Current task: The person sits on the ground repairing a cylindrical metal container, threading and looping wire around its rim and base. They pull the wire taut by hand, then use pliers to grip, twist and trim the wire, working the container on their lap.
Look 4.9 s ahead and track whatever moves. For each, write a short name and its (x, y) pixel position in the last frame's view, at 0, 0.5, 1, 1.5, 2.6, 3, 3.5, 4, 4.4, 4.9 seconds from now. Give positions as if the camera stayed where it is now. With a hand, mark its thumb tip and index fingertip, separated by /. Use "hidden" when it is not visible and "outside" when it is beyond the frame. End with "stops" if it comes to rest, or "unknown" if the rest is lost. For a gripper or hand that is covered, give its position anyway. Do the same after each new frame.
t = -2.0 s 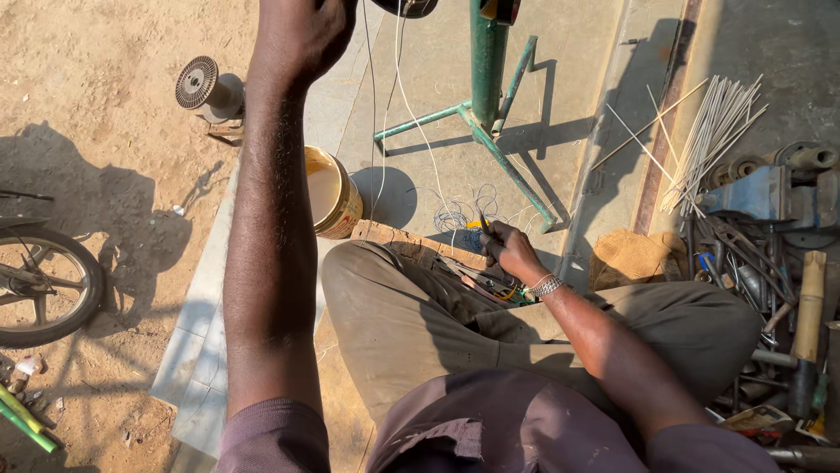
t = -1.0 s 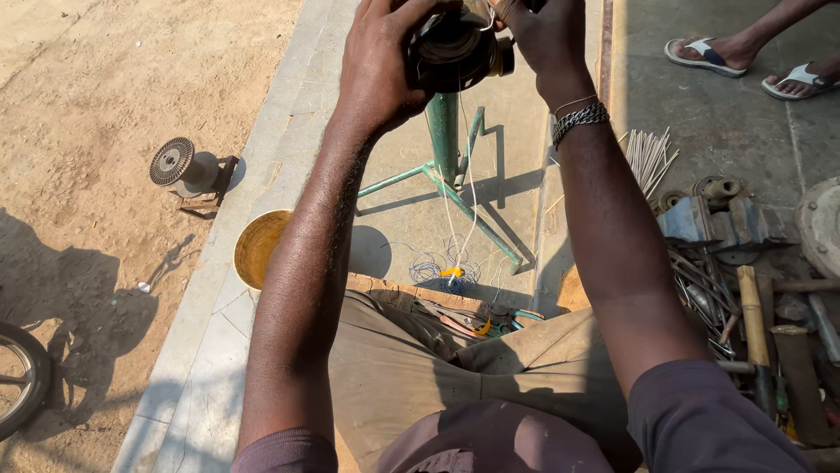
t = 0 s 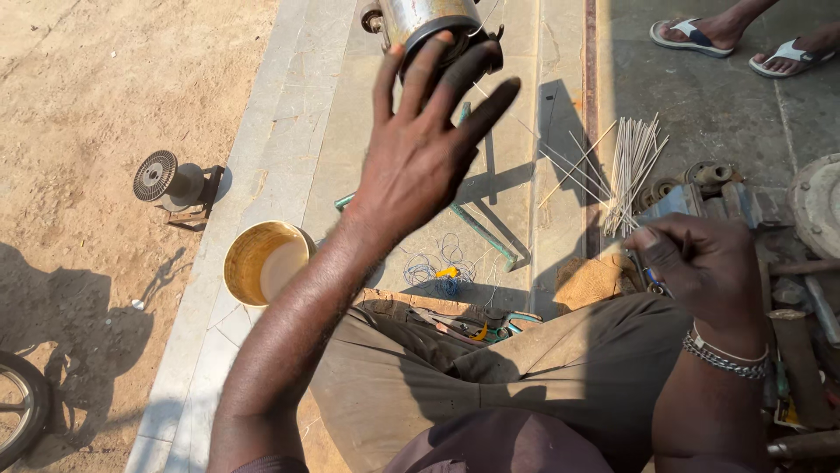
dark scissor blade with ring handle: (545, 155) (617, 196) (545, 202) (537, 229) (553, 191) (501, 227) (507, 230) (649, 125) (514, 236) (516, 241)
white insulated lead wire: (558, 160) (478, 209) (508, 228) (509, 233) (439, 170) (428, 179) (431, 180) (432, 171) (453, 159) (465, 156)
left hand: (478, 142)/(520, 93) (522, 217)/(522, 208) (504, 230)/(504, 226) (496, 232)/(497, 227) (468, 243)/(453, 239) (464, 253)/(458, 245) (478, 248)/(479, 241) (465, 236)/(459, 232) (480, 236)/(481, 228) (487, 230)/(475, 234)
right hand: (634, 235)/(628, 241) (610, 216)/(611, 200) (545, 210)/(535, 204) (511, 243)/(530, 224) (562, 201)/(554, 208) (515, 239)/(510, 248) (507, 235)/(511, 252) (626, 135)/(621, 172) (490, 228)/(529, 194) (495, 242)/(532, 201)

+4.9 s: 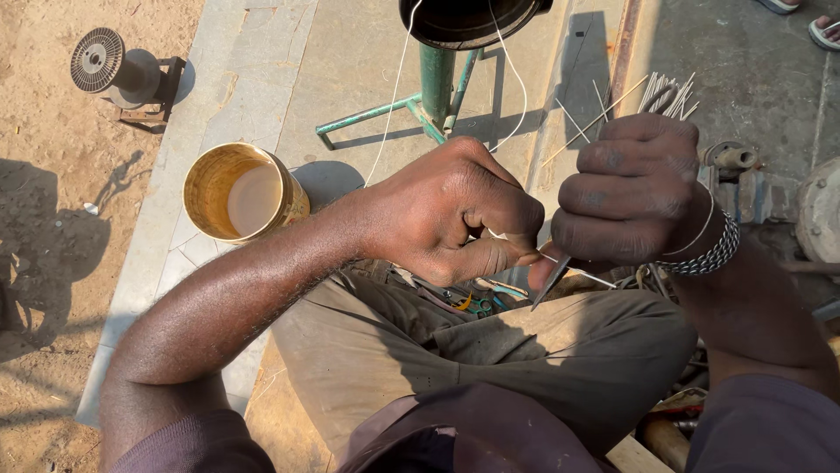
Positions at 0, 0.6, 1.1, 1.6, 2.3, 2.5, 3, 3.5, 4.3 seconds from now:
dark scissor blade with ring handle: (556, 271) (538, 223) (559, 227) (708, 188) (656, 170) (640, 165) (598, 150) (646, 158) (604, 141)
white insulated lead wire: (505, 139) (473, 145) (473, 150) (473, 143) (524, 122) (518, 124) (508, 130) (514, 131) (500, 134)
left hand: (526, 257)/(508, 255) (498, 243)/(496, 242) (502, 245)/(503, 245) (498, 228)/(501, 230) (533, 159)/(515, 166) (528, 166)/(511, 171) (531, 189)/(522, 186) (531, 181)/(521, 182) (505, 178)/(497, 175)
right hand: (530, 267)/(586, 221) (541, 249)/(561, 231) (556, 248)/(554, 244) (713, 181)/(667, 223) (588, 179)/(581, 125) (571, 178)/(572, 134) (561, 186)/(568, 163) (654, 189)/(652, 139) (616, 139)/(594, 124)

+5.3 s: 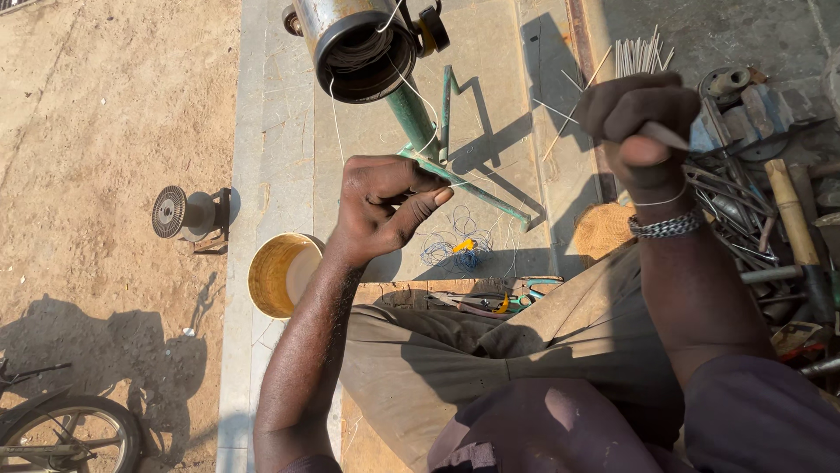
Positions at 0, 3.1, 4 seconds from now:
white insulated lead wire: (423, 148) hidden (421, 205)
right hand: (613, 169)/(609, 145) (741, 174)/(728, 194) (494, 177)/(490, 184)

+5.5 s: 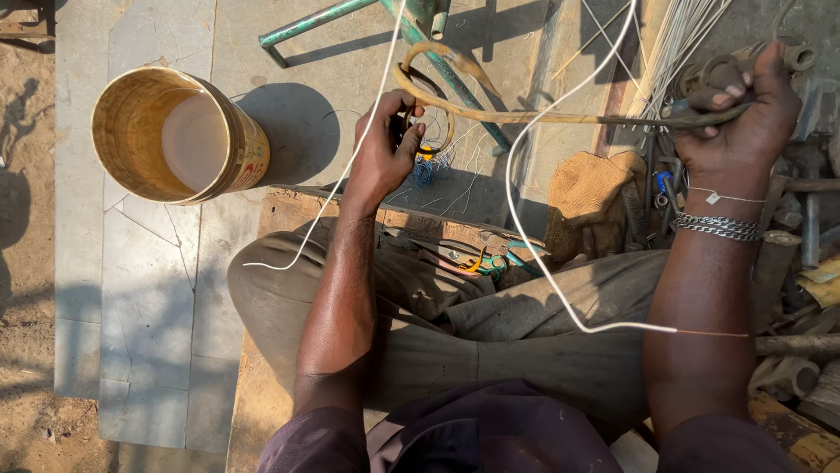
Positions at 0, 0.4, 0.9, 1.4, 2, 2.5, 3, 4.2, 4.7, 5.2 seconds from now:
tan sheathed cable with dark loop: (427, 121) (451, 141) (431, 101) (467, 147) (489, 148) (493, 133) (445, 129) (434, 107) (460, 129) (461, 129)
long tan cable sheath: (564, 118) (603, 66) hidden hidden hidden hidden hidden hidden hidden hidden
teal-handled pliers: (516, 248) (516, 248) (516, 248) (516, 248) (516, 248) (516, 248) (516, 248) (493, 150) (490, 160) (496, 168)
left hand: (422, 124)/(424, 95) (440, 163)/(461, 131) (440, 117)/(435, 88) (472, 149)/(456, 147) (472, 171)/(462, 160) (478, 163)/(461, 157) (436, 133)/(437, 121) (432, 112)/(442, 99) (457, 138)/(467, 115) (456, 140)/(468, 118)
right hand: (784, 59)/(753, 97) (834, 75)/(781, 84) (538, 101)/(509, 97) (494, 150)/(497, 147) (514, 144)/(516, 135) (530, 115)/(543, 98) (503, 160)/(516, 136) (494, 189)/(482, 162) (487, 208)/(474, 142) (494, 216)/(477, 145)

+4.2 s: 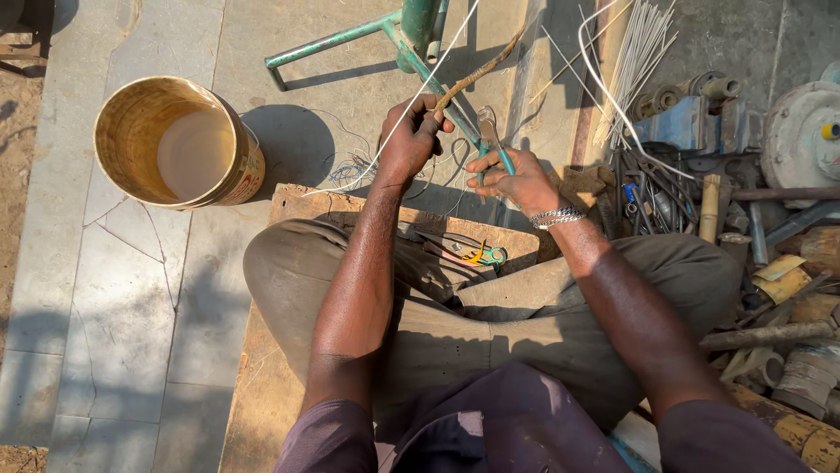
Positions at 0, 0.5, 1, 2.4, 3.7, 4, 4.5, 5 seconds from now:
tan sheathed cable with dark loop: (444, 102) (464, 127) (464, 128) (470, 121) (462, 120) (463, 122) (472, 125) (462, 120)
left hand: (443, 105)/(451, 97) (461, 134)/(470, 115) (460, 137)/(469, 119) (466, 130)/(476, 105) (454, 117)/(460, 141) (455, 119)/(462, 143) (464, 126)/(468, 146) (484, 138)/(458, 126)
right hand: (491, 186)/(480, 162) (486, 202)/(472, 145) (493, 209)/(474, 149) (480, 189)/(471, 147) (503, 174)/(494, 113) (505, 173)/(499, 129) (497, 184)/(489, 130) (478, 168)/(491, 150)

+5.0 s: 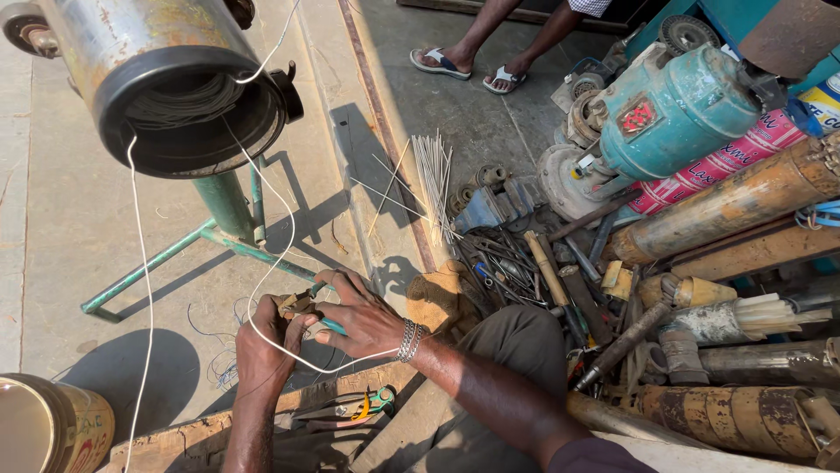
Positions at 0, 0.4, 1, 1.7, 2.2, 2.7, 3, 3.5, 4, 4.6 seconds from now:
tan sheathed cable with dark loop: (289, 305) (302, 306) (300, 302) (248, 302) (200, 346) (234, 291) (229, 289) (228, 296) (244, 289) (257, 289)
teal-handled pliers: (322, 315) (327, 328) (321, 324) (373, 280) (374, 384) stops
rusty metal snips: hidden hidden hidden hidden hidden hidden (290, 409) (305, 394) (346, 314) (309, 289)
left hand: (315, 312)/(287, 310) (330, 310)/(298, 316) (329, 298)/(309, 307) (264, 297)/(271, 288) (254, 293)/(261, 293) (242, 289)/(239, 266) (239, 290)/(234, 267) (237, 296)/(240, 283) (250, 299)/(239, 289) (258, 294)/(256, 288)
right hand: (319, 341)/(326, 318) (334, 340)/(334, 331) (330, 329)/(326, 337) (380, 303)/(388, 302) (396, 395)/(394, 374) (302, 422)/(276, 409) (298, 425)/(266, 402) (299, 388)/(289, 363) (344, 324)/(334, 291) (349, 317)/(320, 293)

